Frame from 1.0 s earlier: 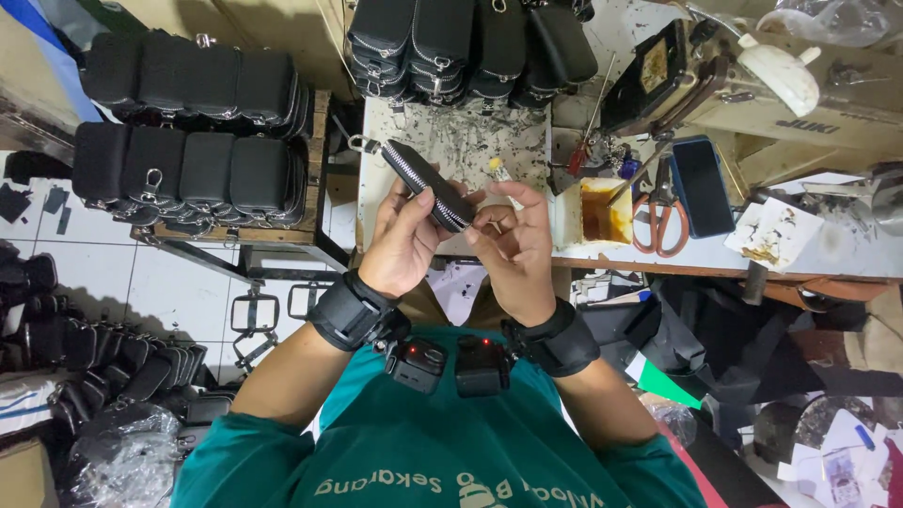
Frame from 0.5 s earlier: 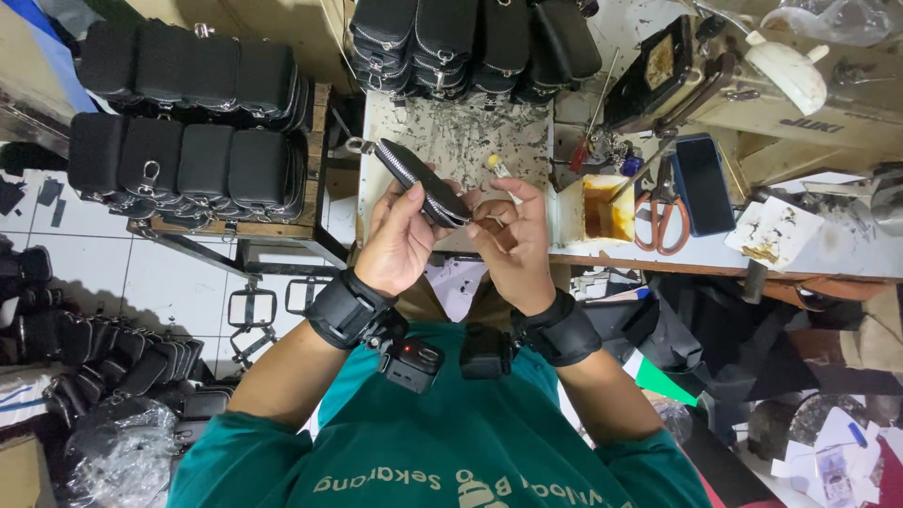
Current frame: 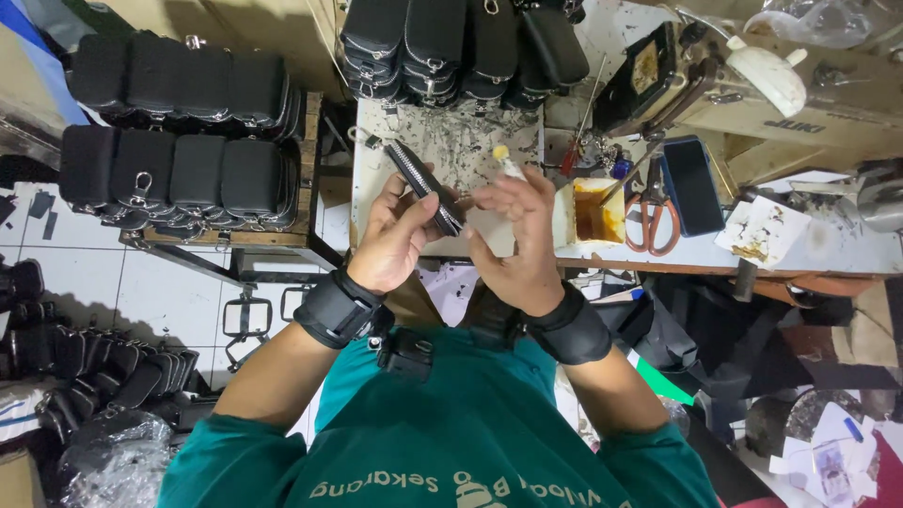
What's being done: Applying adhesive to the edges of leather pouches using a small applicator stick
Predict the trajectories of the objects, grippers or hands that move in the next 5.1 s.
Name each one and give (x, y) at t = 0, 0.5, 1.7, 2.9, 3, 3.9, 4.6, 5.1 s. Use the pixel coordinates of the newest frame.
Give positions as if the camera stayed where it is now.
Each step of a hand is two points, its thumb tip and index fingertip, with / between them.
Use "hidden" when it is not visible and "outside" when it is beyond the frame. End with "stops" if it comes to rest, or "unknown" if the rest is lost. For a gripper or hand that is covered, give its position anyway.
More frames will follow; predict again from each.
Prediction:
black zippered leather pouch: (423, 186) (437, 194) (454, 184) (437, 185) (437, 183) (465, 203) (469, 260) (461, 258)
small yellow-tipped applicator stick: (511, 167) (493, 182) (547, 151) (516, 167) (517, 168) (550, 145) (521, 174) (533, 187)
left hand: (433, 197)/(433, 170) (458, 226)/(447, 180) (462, 254)/(461, 236) (464, 243)/(460, 235) (461, 242)/(460, 235) (419, 195)/(403, 180) (406, 199)/(416, 165) (436, 211)/(445, 203)
right hand: (467, 227)/(500, 179) (466, 232)/(481, 191) (519, 193)/(543, 161) (470, 226)/(510, 174) (470, 228)/(514, 173) (515, 185)/(548, 152) (501, 220)/(520, 183) (512, 219)/(526, 193)

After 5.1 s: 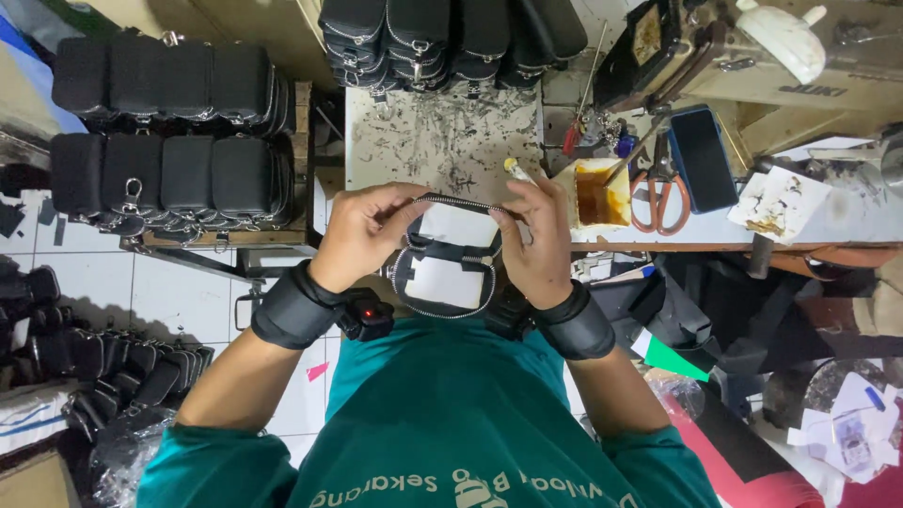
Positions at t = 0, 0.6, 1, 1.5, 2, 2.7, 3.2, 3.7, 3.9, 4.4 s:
black zippered leather pouch: (450, 254) (433, 254) (432, 245) (450, 195) (476, 161) (454, 202) (444, 208) (441, 214) (435, 210) (418, 193)
small yellow-tipped applicator stick: (521, 176) (504, 179) (507, 174) (525, 127) (568, 116) (533, 166) (519, 163) (513, 169) (509, 171) (616, 192)
left hand: (422, 207)/(429, 199) (412, 185)/(419, 186) (397, 171)/(399, 183) (402, 174)/(346, 126) (447, 233)/(436, 242) (432, 226)/(442, 191) (437, 208)/(454, 180) (405, 190)/(434, 168) (396, 186)/(420, 185) (395, 192)/(396, 192)
right hand: (501, 210)/(514, 183) (498, 198)/(506, 170) (499, 203)/(511, 170) (494, 174)/(518, 141) (536, 148)/(574, 119) (504, 178)/(534, 155) (455, 219)/(516, 156) (459, 223)/(509, 165) (458, 222)/(505, 168) (624, 193)/(620, 181)

